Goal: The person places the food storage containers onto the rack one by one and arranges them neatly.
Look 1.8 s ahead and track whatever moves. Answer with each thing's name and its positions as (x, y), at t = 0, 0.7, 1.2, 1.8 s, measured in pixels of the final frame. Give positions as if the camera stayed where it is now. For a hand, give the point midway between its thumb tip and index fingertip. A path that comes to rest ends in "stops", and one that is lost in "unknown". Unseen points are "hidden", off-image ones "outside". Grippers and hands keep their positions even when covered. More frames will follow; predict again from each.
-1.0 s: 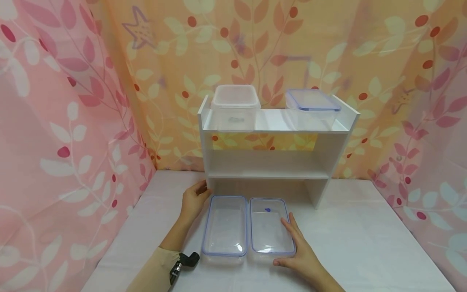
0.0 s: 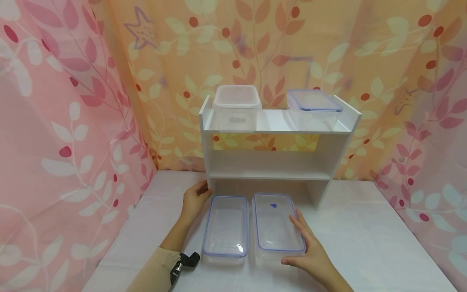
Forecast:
clear container with blue-rimmed lid and blue vent: (278, 226) (281, 226) (286, 221) (297, 211)
right hand: (286, 240) (292, 239) (298, 236) (311, 227)

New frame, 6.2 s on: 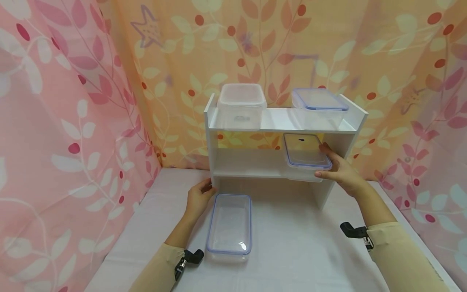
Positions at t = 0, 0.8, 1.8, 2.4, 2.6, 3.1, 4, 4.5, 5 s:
right hand: (319, 159) (327, 160) (333, 172) (301, 189) (289, 196) (259, 209) (239, 229) (236, 237) (236, 239)

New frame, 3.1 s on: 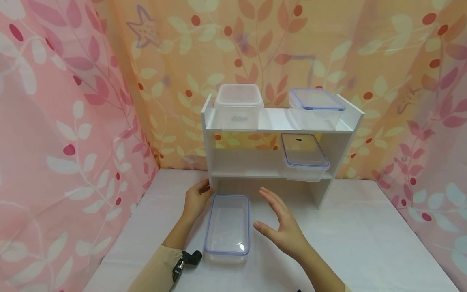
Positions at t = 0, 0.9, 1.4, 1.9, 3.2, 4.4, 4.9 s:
clear container with plain blue-rimmed lid: (228, 228) (228, 228) (227, 228) (227, 229) (226, 228) (241, 218) (244, 203)
right hand: (257, 209) (236, 230) (234, 237) (234, 239) (234, 238) (252, 229) unknown

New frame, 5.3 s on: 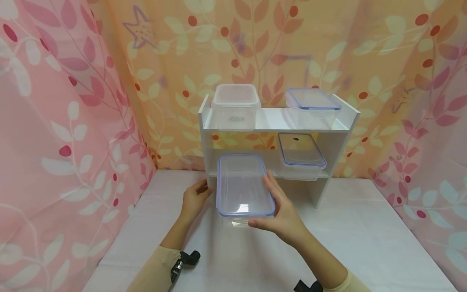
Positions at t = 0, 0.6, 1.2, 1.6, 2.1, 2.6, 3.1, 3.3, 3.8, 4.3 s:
clear container with plain blue-rimmed lid: (244, 190) (240, 175) (237, 169) (237, 166) (234, 162) (233, 159) stops
right hand: (255, 199) (249, 179) (246, 171) (245, 167) (243, 163) (241, 159) (239, 157) (239, 156) (240, 155) (244, 158)

